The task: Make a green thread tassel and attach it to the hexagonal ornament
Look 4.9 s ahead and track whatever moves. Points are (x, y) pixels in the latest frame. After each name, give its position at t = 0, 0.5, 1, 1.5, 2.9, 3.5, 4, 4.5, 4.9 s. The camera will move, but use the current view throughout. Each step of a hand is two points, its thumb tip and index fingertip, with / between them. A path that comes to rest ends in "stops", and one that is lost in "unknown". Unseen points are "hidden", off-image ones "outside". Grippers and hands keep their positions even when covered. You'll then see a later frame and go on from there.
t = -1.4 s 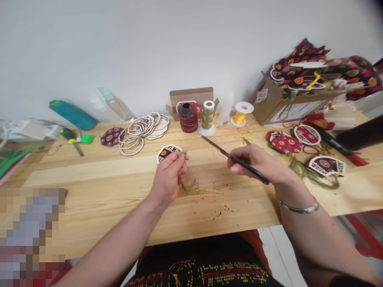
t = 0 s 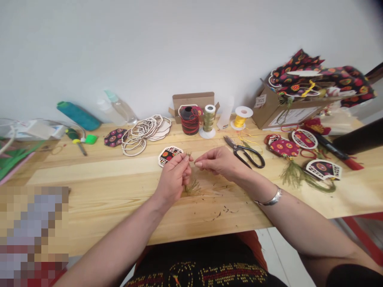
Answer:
left hand: (193, 156)/(192, 160) (195, 157)/(194, 161) (200, 161)/(199, 166) (200, 162)/(199, 168) (200, 163)/(202, 169) (201, 164)/(203, 170) (201, 164)/(201, 169) (202, 165)/(204, 171) (199, 161)/(204, 169)
right hand: (193, 164)/(195, 165) (199, 178)/(200, 183) (201, 160)/(201, 164) (200, 160)/(200, 164) (198, 162)/(197, 161) (197, 160)/(201, 166) (200, 155)/(198, 159) (197, 163)/(199, 164) (198, 159)/(202, 165)

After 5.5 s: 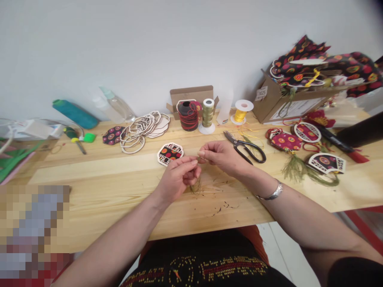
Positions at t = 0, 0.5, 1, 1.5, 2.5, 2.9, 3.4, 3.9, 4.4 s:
green thread bundle: (197, 172) (197, 172) (193, 172) (196, 172) (193, 122) (198, 115) (213, 114) (221, 108) (201, 119)
left hand: (199, 161)/(205, 162) (202, 161)/(203, 163) (198, 157)/(199, 161) (202, 160)/(205, 165) (201, 105)/(208, 118) (204, 110)/(210, 123) (216, 127)/(223, 135) (209, 125)/(212, 105) (209, 113)/(213, 124)
right hand: (197, 152)/(201, 159) (197, 151)/(201, 159) (197, 155)/(193, 152) (196, 156)/(200, 161) (196, 94)/(207, 109) (204, 86)/(207, 97) (223, 62)/(228, 84) (234, 57)/(238, 77) (205, 99)/(211, 107)

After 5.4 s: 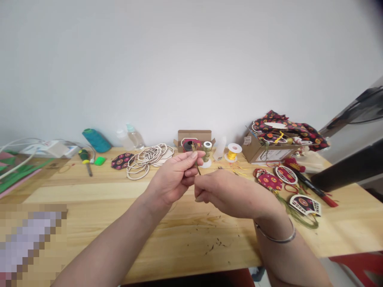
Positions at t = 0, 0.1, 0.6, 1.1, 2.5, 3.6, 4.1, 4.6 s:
black scissors: (235, 190) (235, 190) (235, 190) (232, 182) (239, 184) (234, 183) stops
green thread bundle: (197, 166) (198, 166) (193, 178) (192, 170) (187, 159) (192, 171) stops
left hand: (199, 155)/(204, 155) (200, 156)/(205, 156) (197, 153)/(199, 155) (201, 158)/(204, 164) (192, 154)/(195, 160) (202, 163)/(204, 170) stops
right hand: (204, 194)/(200, 200) (205, 196)/(200, 202) (200, 245)/(193, 246) (237, 190)/(232, 191) (250, 179)/(217, 200) (241, 185)/(217, 196) (235, 183)/(217, 194) (234, 182)/(217, 194)

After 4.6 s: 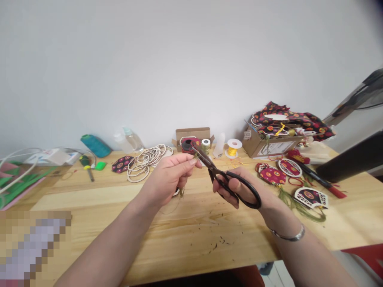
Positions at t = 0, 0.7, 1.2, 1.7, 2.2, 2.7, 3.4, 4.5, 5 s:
green thread bundle: (188, 171) (189, 172) (185, 163) (187, 168) (189, 163) (182, 159) (187, 169) stops
left hand: (197, 160)/(200, 167) (203, 165)/(205, 174) (192, 154)/(195, 162) (195, 159)/(198, 166) (193, 158)/(197, 167) (189, 151)/(191, 160) (196, 155)/(192, 171) (195, 156)/(197, 164) (195, 156)/(199, 164)
right hand: (231, 180)/(216, 194) (240, 175)/(218, 197) (224, 182)/(234, 185) (223, 173)/(224, 176) (196, 151)/(195, 152) (191, 164)/(194, 164) (193, 155)/(196, 157) (197, 152)/(200, 155) (194, 155)/(197, 157)

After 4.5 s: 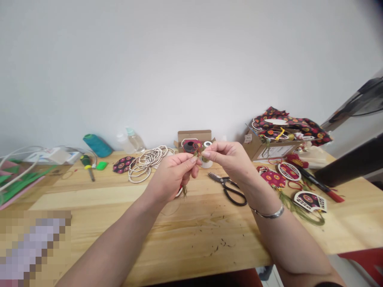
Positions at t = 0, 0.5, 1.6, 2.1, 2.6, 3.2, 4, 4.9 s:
green thread bundle: (192, 168) (192, 169) (192, 177) (194, 171) (196, 171) (197, 171) (196, 172) (198, 169)
left hand: (199, 157)/(201, 165) (200, 158)/(203, 166) (205, 164)/(199, 176) (201, 157)/(206, 166) (196, 150)/(208, 164) (201, 158)/(209, 165) (203, 160)/(202, 171) (204, 160)/(206, 167)
right hand: (202, 154)/(204, 157) (199, 156)/(201, 159) (202, 164)/(198, 158) (201, 154)/(205, 161) (201, 152)/(206, 161) (201, 151)/(205, 159) (202, 158)/(199, 164) (201, 152)/(207, 162)

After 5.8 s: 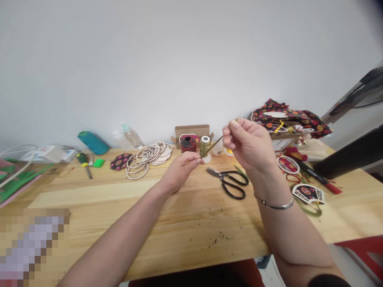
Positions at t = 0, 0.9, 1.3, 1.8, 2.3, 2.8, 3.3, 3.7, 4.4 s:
black scissors: (229, 182) (229, 182) (229, 182) (229, 182) (229, 182) (229, 182) (228, 179) (230, 176) (221, 188)
green thread bundle: (212, 147) (197, 156) (193, 158) (192, 163) (191, 161) (186, 163) (192, 156) (189, 150) (185, 148)
left hand: (203, 159)/(206, 164) (200, 157)/(207, 164) (195, 155)/(204, 159) (193, 154)/(199, 156) (196, 156)/(198, 158) (193, 155)/(196, 161) (192, 156)/(196, 160) (190, 151)/(193, 156) (186, 147)/(190, 152)
right hand: (229, 119)/(231, 130) (197, 162)/(196, 168) (202, 185)/(196, 194) (197, 193)/(195, 202) (202, 197)/(194, 204) (222, 185)/(219, 187) (236, 183)/(232, 181) (222, 181)/(225, 181) (204, 160)/(202, 148)

